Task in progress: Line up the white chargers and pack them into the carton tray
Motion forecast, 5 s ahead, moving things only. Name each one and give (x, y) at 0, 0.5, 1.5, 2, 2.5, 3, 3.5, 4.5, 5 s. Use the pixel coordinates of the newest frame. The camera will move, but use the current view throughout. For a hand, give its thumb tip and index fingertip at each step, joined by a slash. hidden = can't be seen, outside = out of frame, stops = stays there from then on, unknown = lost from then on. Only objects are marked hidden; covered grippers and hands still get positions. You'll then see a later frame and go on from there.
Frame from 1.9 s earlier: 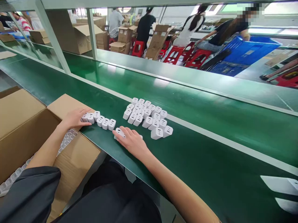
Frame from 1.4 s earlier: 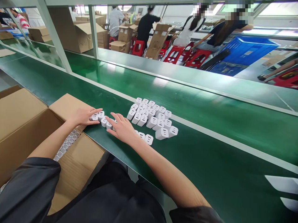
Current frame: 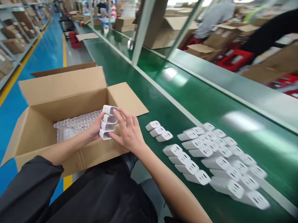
bunch of four white chargers: (108, 123) (74, 135) (61, 126) hidden hidden hidden hidden hidden hidden
bunch of three white chargers: (159, 131) (159, 131) (159, 131) (159, 131) (159, 131) (162, 131) (118, 121) (69, 129) hidden
left hand: (104, 110)/(112, 117) (58, 134)/(68, 130) (49, 142)/(50, 139) unknown
right hand: (110, 130)/(112, 111) (78, 139)/(72, 127) (61, 127)/(59, 130) (104, 111)/(100, 110) (186, 145)/(180, 134) (185, 147)/(178, 136) (123, 124)/(119, 117) (70, 132)/(68, 131) (104, 116)/(100, 114)

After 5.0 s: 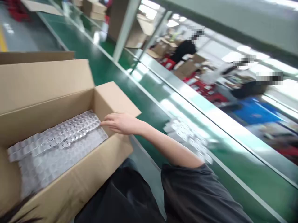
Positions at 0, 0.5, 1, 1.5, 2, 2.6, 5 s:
bunch of four white chargers: (188, 154) (188, 154) (187, 157) (183, 156) (125, 159) (66, 141) hidden
right hand: (109, 127)/(101, 125) (218, 166)/(208, 158) (201, 167)/(194, 158) (205, 177)/(222, 159) (131, 165)/(124, 151) (75, 144)/(59, 138) (218, 169)/(230, 158)

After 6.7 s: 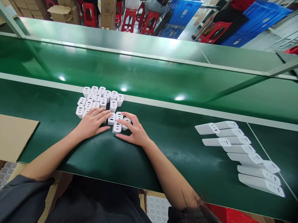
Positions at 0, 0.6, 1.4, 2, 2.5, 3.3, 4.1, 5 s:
white charger: (104, 119) (103, 125) (102, 126) (98, 132) hidden hidden hidden (90, 131)
white charger: (112, 118) (109, 127) (106, 134) (106, 133) hidden hidden hidden (100, 134)
white charger: (117, 127) (118, 128) (116, 132) (115, 133) (116, 136) (109, 131) hidden (108, 133)
white charger: (119, 116) (119, 116) (119, 116) (119, 116) (117, 117) (117, 131) (115, 132) (115, 133)
white charger: (126, 123) (126, 123) (126, 123) (126, 123) (124, 124) (128, 128) (124, 134) (122, 136)
white charger: hidden hidden hidden hidden hidden (84, 115) (84, 115) (75, 121)
left hand: (109, 125)/(112, 114) (111, 136)/(111, 119) (98, 130)/(111, 122) (101, 138)/(107, 124) (117, 142)/(119, 130) (112, 138)/(115, 121) (114, 137)/(115, 127) (89, 119)/(90, 114)
right hand: (117, 133)/(116, 122) (116, 133)/(116, 122) (116, 136)/(113, 127) (110, 141)/(105, 134) (126, 122)/(117, 117) (128, 134)/(123, 118) (124, 142)/(130, 136) (126, 129)/(129, 130)

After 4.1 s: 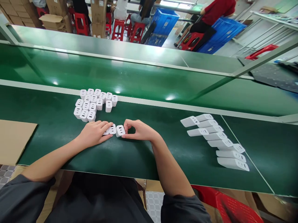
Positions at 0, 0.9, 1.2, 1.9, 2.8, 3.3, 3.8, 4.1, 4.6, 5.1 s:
white charger: (84, 115) (76, 121) (73, 123) hidden (78, 134) stops
white charger: (91, 116) (87, 118) (74, 130) (84, 133) stops
white charger: (78, 112) (78, 112) (78, 112) (78, 112) (79, 115) (79, 115) (76, 117) (71, 116) (71, 132) (70, 134)
left hand: (112, 134)/(112, 125) (88, 119)/(89, 115) (71, 131)/(80, 127) (93, 136)/(93, 125) (78, 117)/(78, 106) (82, 119)/(79, 108) (79, 121)/(75, 108) (77, 121)/(74, 110) (72, 128)/(68, 121) (82, 141)/(82, 123)
right hand: (121, 138)/(126, 132) (122, 126)/(125, 127) (121, 126)/(123, 128) (118, 139)/(113, 126) (117, 121)/(114, 114) (87, 112)/(83, 109) (78, 112)/(75, 112) (78, 112)/(70, 111) (120, 129)/(116, 121) (116, 140)/(112, 123)

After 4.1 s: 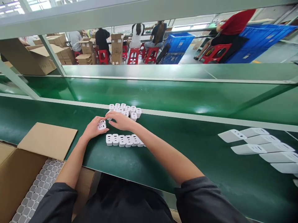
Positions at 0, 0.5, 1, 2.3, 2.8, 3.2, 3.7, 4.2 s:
white charger: (122, 141) (122, 141) (122, 140) (139, 136) (137, 138) stops
white charger: (129, 141) (129, 141) (129, 141) (146, 137) (144, 140) stops
white charger: (136, 140) (136, 140) (136, 140) (153, 136) (152, 141) stops
white charger: (143, 140) (143, 140) (143, 140) (160, 137) (160, 141) stops
white charger: (150, 140) (150, 140) (150, 141) (166, 139) (168, 143) stops
white charger: (109, 139) (109, 139) (109, 139) (127, 137) (123, 136) stops
white charger: (115, 139) (115, 139) (116, 139) (132, 136) (130, 138) stops
white charger: (102, 125) (102, 139) (103, 140) hidden (116, 136) stops
left hand: (108, 129)/(105, 120) (105, 134)/(100, 129) (113, 146)/(112, 131) (136, 143)/(134, 129) (122, 121)/(125, 123) (124, 120)/(127, 125) (127, 123)/(131, 127) (126, 120)/(132, 127)
right hand: (111, 121)/(105, 120) (150, 137)/(144, 130) (146, 149)/(140, 132) (154, 141)/(151, 131) (153, 141)/(150, 128) (152, 140)/(148, 128) stops

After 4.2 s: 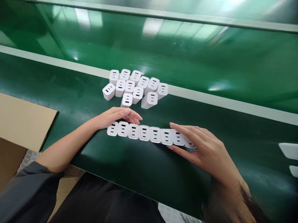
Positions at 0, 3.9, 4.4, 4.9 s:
white charger: hidden hidden (108, 127) (111, 176)
right hand: (171, 141)/(170, 122) (226, 130)/(203, 129) (225, 129)/(196, 127) (226, 126)/(196, 125)

